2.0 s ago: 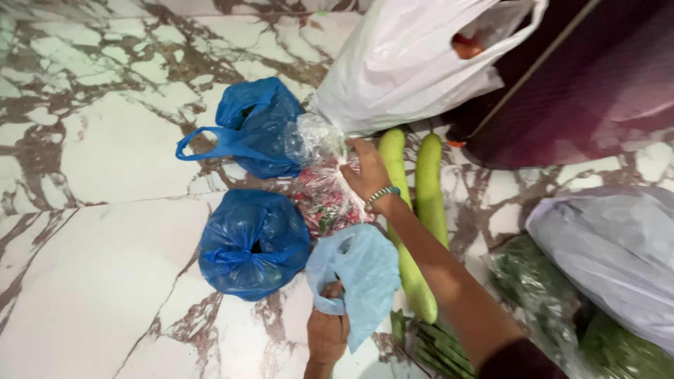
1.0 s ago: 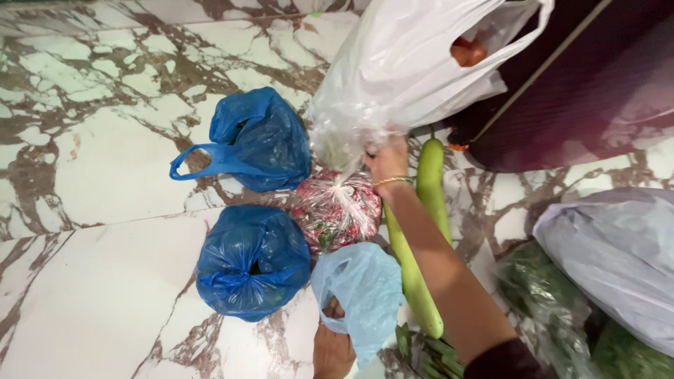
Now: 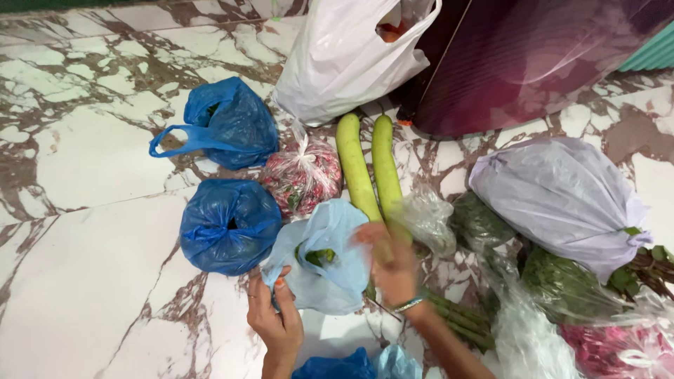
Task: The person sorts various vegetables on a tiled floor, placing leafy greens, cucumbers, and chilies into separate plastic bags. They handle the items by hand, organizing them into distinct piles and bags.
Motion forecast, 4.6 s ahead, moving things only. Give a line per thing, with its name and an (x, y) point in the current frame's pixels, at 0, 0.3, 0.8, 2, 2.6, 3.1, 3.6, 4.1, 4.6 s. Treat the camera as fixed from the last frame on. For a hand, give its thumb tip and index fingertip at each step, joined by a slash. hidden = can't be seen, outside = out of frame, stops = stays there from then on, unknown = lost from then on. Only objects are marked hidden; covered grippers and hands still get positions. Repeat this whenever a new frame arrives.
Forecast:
light blue plastic bag: (321, 258) (336, 257) (350, 256) (364, 264) stops
small clear plastic bag: (425, 219) (425, 219) (425, 219) (420, 222) (396, 229) (405, 239) (411, 244) (390, 237) (347, 227)
green chayote: hidden hidden hidden (386, 241) (366, 241) (406, 237) (435, 256) (462, 274) (471, 248)
left hand: (280, 281)/(283, 268) (292, 281)/(285, 255) (329, 285)/(324, 272) (364, 236)/(371, 230) (339, 231)/(353, 232) (380, 214)/(379, 221) (403, 230)/(411, 228) (338, 211)/(342, 214) (285, 226)/(304, 220)
right hand: (378, 249)/(370, 239) (350, 270)/(355, 239) (418, 229)/(437, 216) (397, 254)/(405, 228) (430, 240)/(423, 238) (420, 262)/(417, 255) (398, 268)/(402, 247) (476, 287)/(454, 264) (458, 263)/(477, 245)

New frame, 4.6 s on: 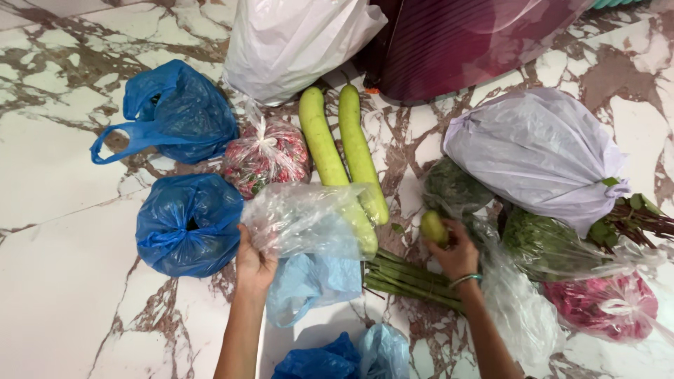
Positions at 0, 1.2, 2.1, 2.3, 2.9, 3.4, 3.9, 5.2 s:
light blue plastic bag: (314, 279) (314, 279) (314, 279) (314, 279) (314, 279) (314, 279) (304, 269) (309, 247)
small clear plastic bag: (305, 219) (331, 245) (351, 266) (351, 262) (322, 212) (298, 205) (248, 232) (244, 212)
green chayote: (434, 227) (408, 241) stops
left hand: (241, 225)/(261, 217) (286, 242)/(297, 244) (303, 252)/(327, 254) (276, 251)/(294, 230) (282, 244)/(266, 233) (263, 236)/(262, 235) (286, 281)/(273, 237) (265, 267)/(258, 217)
right hand: (425, 243)/(444, 221) (364, 246)/(357, 226) (389, 238)/(363, 225) (377, 259)/(353, 252) (367, 241)/(354, 218) (351, 222)/(346, 208) (314, 255)/(314, 252) (290, 252)/(292, 238)

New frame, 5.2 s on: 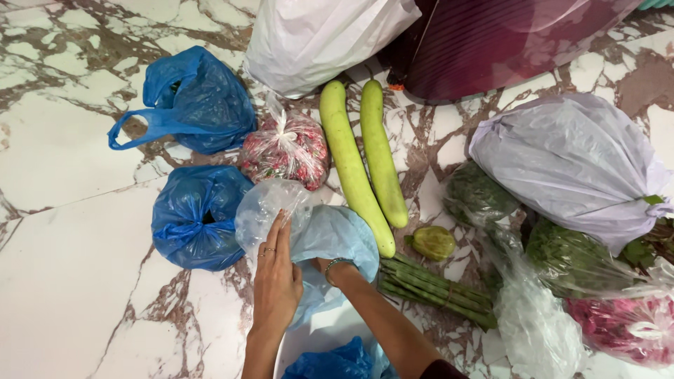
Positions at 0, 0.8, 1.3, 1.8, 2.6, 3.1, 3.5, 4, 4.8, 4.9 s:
light blue plastic bag: (335, 251) (338, 300) (355, 356) (352, 360) (340, 319) (341, 303) (337, 302) (334, 308) (327, 344) (329, 345)
small clear plastic bag: (272, 214) (286, 221) (296, 227) (279, 240) (292, 234) (293, 236) (293, 236) (281, 240) stops
handful of small green gourds: hidden hidden (372, 314) (319, 252) (269, 268) stops
left hand: (289, 270)/(284, 218) (299, 274)/(296, 219) (316, 276)/(303, 219) (314, 285)/(318, 225) (301, 274)/(268, 224) (317, 289)/(291, 243) (303, 302)/(295, 276) (304, 299)/(271, 260) (309, 299)/(273, 261) (310, 299)/(273, 262)
right hand: (307, 250)/(310, 236) (335, 256)/(334, 246) (365, 249)/(348, 238) (321, 221)/(303, 226) (312, 215)/(298, 207) (349, 275)/(339, 258) (339, 262)/(347, 262) (342, 261)/(339, 258) (320, 264)/(313, 257) (303, 250)/(296, 242)

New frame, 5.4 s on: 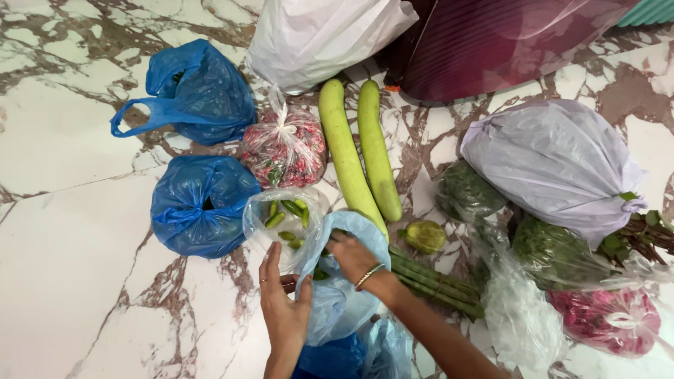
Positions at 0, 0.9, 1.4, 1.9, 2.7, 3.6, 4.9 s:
light blue plastic bag: (339, 282) (344, 287) (343, 283) (347, 275) (349, 279) (354, 279) (349, 281)
left hand: (309, 280)/(276, 242) (312, 279)/(278, 242) (309, 278)/(274, 241) (304, 279)/(269, 242) (304, 277)/(265, 242) (322, 286)/(286, 238) (326, 288)/(276, 248)
right hand: (339, 257)/(326, 247) (328, 253)/(314, 231) (332, 266)/(327, 260) (314, 267)/(312, 252) (339, 275)/(334, 259) (347, 276)/(342, 265) (285, 203)/(282, 202)

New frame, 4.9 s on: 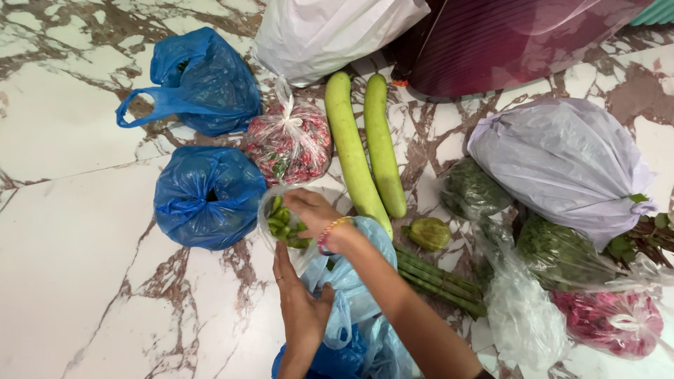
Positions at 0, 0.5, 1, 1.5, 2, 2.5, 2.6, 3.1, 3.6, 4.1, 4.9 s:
left hand: (329, 286)/(280, 244) (325, 291)/(278, 247) (303, 278)/(276, 248) (301, 277)/(278, 245) (309, 277)/(287, 248) (310, 276)/(290, 246) (309, 276)/(289, 246) (306, 275)/(287, 247) (307, 274)/(287, 246) (309, 276)/(288, 247) (312, 267)/(283, 245)
right hand: (289, 198)/(286, 197) (323, 267)/(322, 262) (325, 278)/(327, 267) (341, 257)/(339, 254) (355, 261)/(362, 257) (358, 269)/(356, 256) (361, 267)/(357, 256) (351, 258)/(347, 256) (365, 274)/(354, 262) (369, 281)/(361, 265) (349, 293)/(337, 254)

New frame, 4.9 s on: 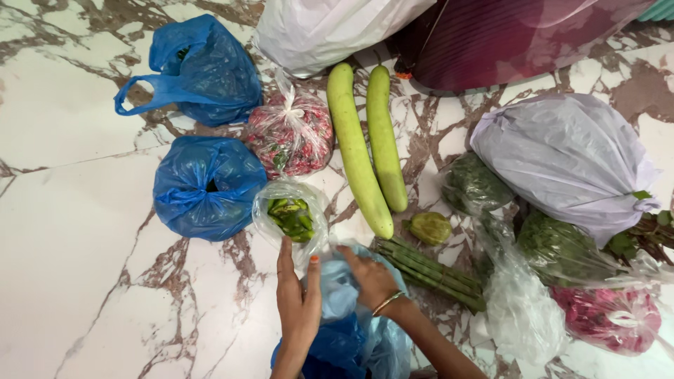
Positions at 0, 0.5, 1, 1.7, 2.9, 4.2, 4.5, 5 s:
light blue plastic bag: (348, 282) (391, 242) (341, 345) (337, 335) stops
small clear plastic bag: (290, 216) (288, 215) (290, 215) (291, 211) (308, 201) (338, 220) (345, 224) (326, 209)
handful of small green gourds: (291, 218) (291, 218) (291, 218) (291, 218) hidden (353, 247) (354, 262) (345, 234)
left hand: (313, 259)/(285, 237) (309, 260)/(282, 235) (304, 265)/(282, 238) (278, 251)/(259, 223) (333, 247)/(314, 194) (334, 209)/(339, 205) (338, 222)/(338, 198) (334, 194)/(346, 192)
right hand: (349, 285)/(339, 246) (391, 240)/(383, 233) (341, 332)/(342, 339) (327, 249)/(317, 222) (320, 227)/(334, 176) (347, 257)/(364, 207) (365, 232)/(357, 225) (342, 257)/(353, 203)

